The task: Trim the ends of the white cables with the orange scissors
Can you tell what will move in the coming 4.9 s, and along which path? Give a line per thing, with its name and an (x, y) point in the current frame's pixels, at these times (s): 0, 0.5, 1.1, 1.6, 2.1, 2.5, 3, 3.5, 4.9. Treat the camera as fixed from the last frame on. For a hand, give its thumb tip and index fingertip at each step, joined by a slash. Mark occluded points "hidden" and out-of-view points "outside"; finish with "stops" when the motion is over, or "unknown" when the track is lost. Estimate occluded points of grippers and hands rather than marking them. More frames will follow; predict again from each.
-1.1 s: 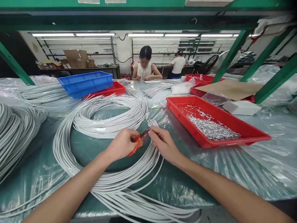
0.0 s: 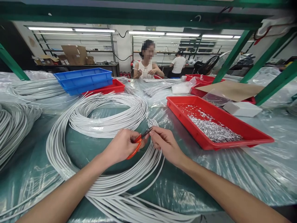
orange-handled scissors: (139, 141) (138, 140) (137, 140) (137, 141) (139, 140) (134, 132) (136, 132) (136, 132) (132, 130)
white cable: (157, 153) (159, 151) (159, 152) (161, 153) (160, 156) (159, 159) (158, 161) (158, 158) (188, 187)
left hand: (142, 143)/(137, 149) (147, 143)/(136, 150) (148, 143)/(136, 150) (147, 144)/(136, 151) (148, 142)/(138, 150) (148, 133)/(142, 140) (150, 137)/(144, 137) (149, 136)/(142, 136) (132, 130)/(129, 136)
right hand: (150, 130)/(147, 140) (149, 130)/(147, 138) (150, 130)/(149, 136) (149, 131)/(150, 141) (151, 129)/(149, 131) (148, 134)/(146, 138) (149, 134)/(146, 137) (146, 133)/(145, 137) (195, 136)/(191, 137)

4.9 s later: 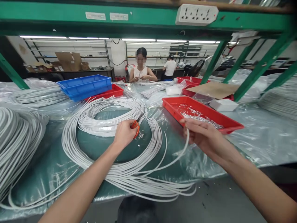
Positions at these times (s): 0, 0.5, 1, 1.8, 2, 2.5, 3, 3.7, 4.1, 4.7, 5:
orange-handled scissors: (136, 126) (138, 128) (139, 129) (134, 128) (138, 131) (139, 129) (141, 132) stops
white cable: (181, 155) (169, 185) (174, 188) hidden hidden hidden hidden hidden hidden hidden hidden
white cable: (163, 157) (163, 157) (163, 157) (165, 160) (165, 157) (154, 154) (156, 158) (161, 158) (160, 160) (160, 157) (161, 155)
right hand: (184, 124)/(182, 126) (193, 186)/(196, 187) unknown

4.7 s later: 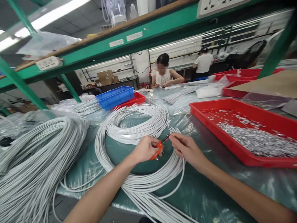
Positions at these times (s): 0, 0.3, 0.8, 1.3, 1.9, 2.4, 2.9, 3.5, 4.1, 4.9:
orange-handled scissors: (160, 146) (160, 147) (161, 148) (161, 148) (161, 148) (162, 148) (163, 149) (158, 140) stops
white cable: (181, 181) (182, 181) (184, 178) (184, 181) (186, 181) (185, 180) (186, 181) (183, 185) (183, 185) (185, 187)
left hand: (161, 151)/(162, 154) (161, 151)/(163, 153) (162, 153)/(163, 156) (167, 151)/(162, 155) (166, 152)/(164, 156) (164, 153)/(165, 156) (168, 154)/(165, 159) (169, 141)/(167, 143) (168, 147)/(166, 144) (167, 147)/(167, 146)
right hand: (170, 136)/(171, 143) (169, 136)/(169, 143) (170, 139)/(174, 146) (172, 137)/(171, 143) (171, 138)/(171, 146) (171, 139)/(173, 144) (176, 140)/(174, 145) (169, 141)/(167, 148) (167, 143)/(169, 152) (168, 144)/(173, 153)

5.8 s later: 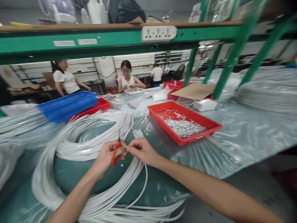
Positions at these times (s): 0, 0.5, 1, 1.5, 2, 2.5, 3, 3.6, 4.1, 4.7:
orange-handled scissors: (118, 146) (119, 147) (121, 146) (124, 152) (124, 153) (125, 153) (125, 153) (125, 153) (123, 152) (121, 146)
white cable: (145, 185) (144, 187) (143, 182) (141, 176) (141, 177) (141, 178) (141, 178) (142, 179) (143, 180) (144, 184)
left hand: (129, 147)/(127, 150) (130, 147)/(126, 150) (129, 149)/(127, 151) (127, 156)/(125, 161) (127, 157)/(125, 161) (129, 156)/(125, 161) (126, 158)/(126, 162) (129, 157)/(127, 163) (130, 152)/(128, 157) (129, 149)/(127, 150)
right hand: (126, 148)/(131, 153) (127, 147)/(128, 152) (131, 141)/(131, 149) (132, 138)/(132, 143) (132, 140)/(132, 146) (131, 142)/(132, 149) (130, 142)/(131, 149) (130, 144)/(133, 148) (133, 140)/(134, 145) (129, 147)/(130, 154)

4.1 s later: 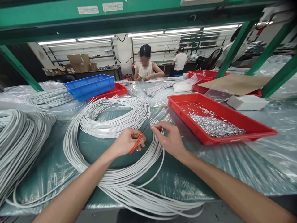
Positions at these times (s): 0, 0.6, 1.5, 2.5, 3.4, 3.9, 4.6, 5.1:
orange-handled scissors: (140, 138) (139, 132) (138, 132) (138, 132) (138, 138) (135, 130) (137, 133) (135, 130)
white cable: (160, 169) (161, 173) (161, 172) (163, 174) (162, 178) (161, 174) (161, 173) (160, 170)
left hand: (147, 139)/(144, 144) (147, 136)/(144, 136) (145, 138)/(145, 135) (145, 139)/(144, 136) (141, 144)/(138, 146) (146, 135)/(143, 136) (150, 136)/(144, 136) (148, 133)/(143, 135)
right hand: (152, 127)/(152, 132) (147, 133)/(147, 141) (148, 133)/(148, 142) (147, 134)/(147, 145) (144, 143)/(144, 147) (148, 134)/(149, 142) (148, 133)/(147, 138) (148, 132)/(148, 137)

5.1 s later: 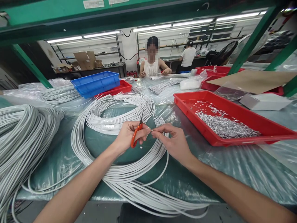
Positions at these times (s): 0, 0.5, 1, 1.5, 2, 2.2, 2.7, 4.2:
orange-handled scissors: (140, 128) (140, 133) (140, 130) (143, 136) (142, 133) (140, 130) (140, 131) (146, 137)
white cable: (164, 170) (162, 170) (188, 180) (174, 200) (171, 222) hidden hidden hidden
white cable: hidden hidden hidden hidden hidden hidden (163, 141) (164, 151)
left hand: (152, 131)/(148, 133) (138, 136)/(136, 139) (138, 133)/(136, 137) (143, 136)/(138, 139) (140, 135)/(139, 138) (138, 131)/(138, 135) (137, 132)/(137, 136) (153, 139)/(139, 141)
right hand: (153, 131)/(153, 135) (157, 124)/(159, 127) (217, 157)/(218, 158) (203, 207)/outside (195, 193)/(221, 205) (161, 138)/(174, 140) (159, 123)/(162, 129) (157, 127)/(160, 137)

